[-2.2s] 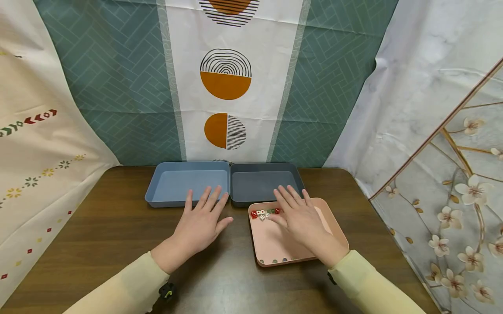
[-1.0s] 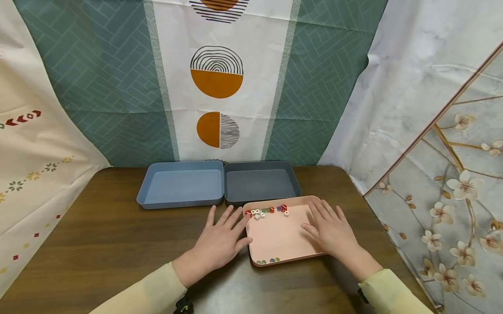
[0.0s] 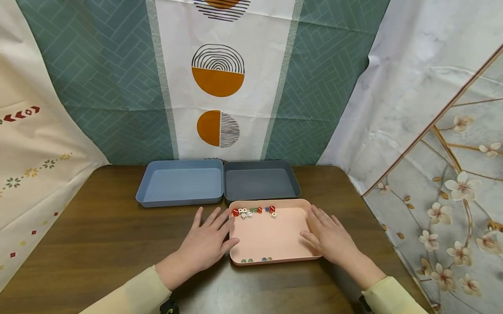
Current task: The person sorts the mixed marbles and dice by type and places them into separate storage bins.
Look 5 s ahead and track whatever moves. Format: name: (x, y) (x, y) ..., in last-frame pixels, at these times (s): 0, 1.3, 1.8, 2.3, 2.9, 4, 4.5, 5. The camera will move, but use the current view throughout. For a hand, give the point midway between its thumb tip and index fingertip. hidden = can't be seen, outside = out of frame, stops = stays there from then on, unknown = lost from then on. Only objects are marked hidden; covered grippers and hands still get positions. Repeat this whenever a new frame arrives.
pink tray: (275, 232) (256, 234) (249, 233) (237, 234) (227, 233) stops
left hand: (233, 231) (218, 247) (212, 244) (200, 246) (188, 247) (187, 229) (186, 222) (187, 218)
right hand: (303, 222) (287, 244) (280, 239) (268, 240) (259, 243) (260, 229) (256, 226) (255, 216)

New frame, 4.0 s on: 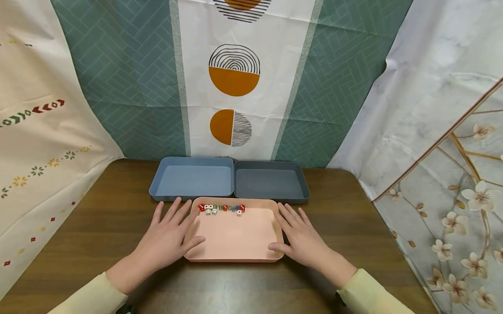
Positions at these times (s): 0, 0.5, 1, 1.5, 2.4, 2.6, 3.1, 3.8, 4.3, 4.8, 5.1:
green glass marble: hidden hidden (198, 212) (198, 212) (198, 212) (198, 212) (198, 212) (199, 212) (200, 209) (193, 198) (189, 190)
left hand: (198, 224) (198, 218) (198, 214) (196, 213) (196, 212) (195, 213) (195, 213) (197, 209) (194, 208) (189, 199) (184, 192)
right hand: (270, 228) (266, 225) (264, 216) (262, 211) (261, 210) unknown

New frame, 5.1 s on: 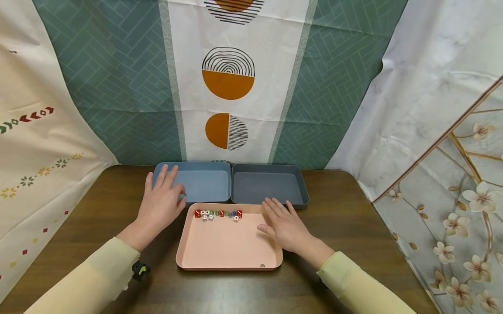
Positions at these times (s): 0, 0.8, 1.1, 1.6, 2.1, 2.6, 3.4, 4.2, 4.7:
green glass marble: (184, 196) (182, 185) (181, 183) (179, 181) (178, 181) (177, 181) (177, 180) (169, 176) (163, 172)
left hand: (179, 198) (178, 187) (178, 185) (177, 183) (176, 183) (174, 183) (175, 181) (179, 183) (193, 197)

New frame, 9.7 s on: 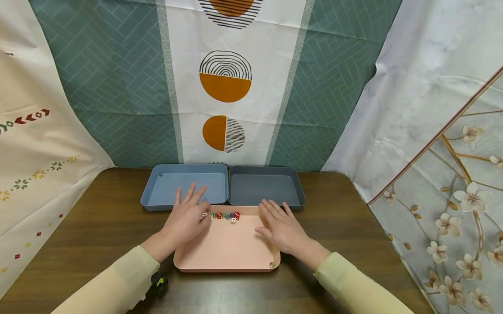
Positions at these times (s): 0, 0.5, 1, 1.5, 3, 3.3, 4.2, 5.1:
green glass marble: (209, 214) (207, 212) (204, 208) (198, 200) (185, 182) (185, 179) (177, 174) (171, 169)
left hand: (205, 217) (204, 215) (200, 211) (196, 203) (182, 183) (182, 181) (175, 176) (169, 171)

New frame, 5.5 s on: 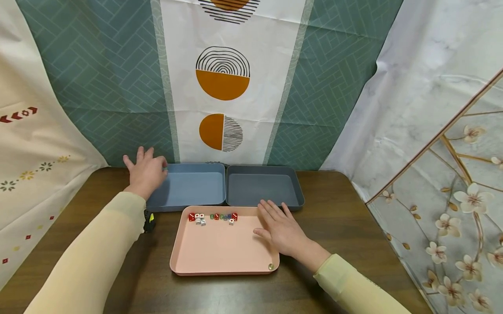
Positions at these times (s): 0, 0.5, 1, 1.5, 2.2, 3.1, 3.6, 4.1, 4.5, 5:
left hand: (162, 171) (162, 174) (164, 174) (168, 173) (182, 191) (205, 215) (208, 218) (209, 221) (210, 223) unknown

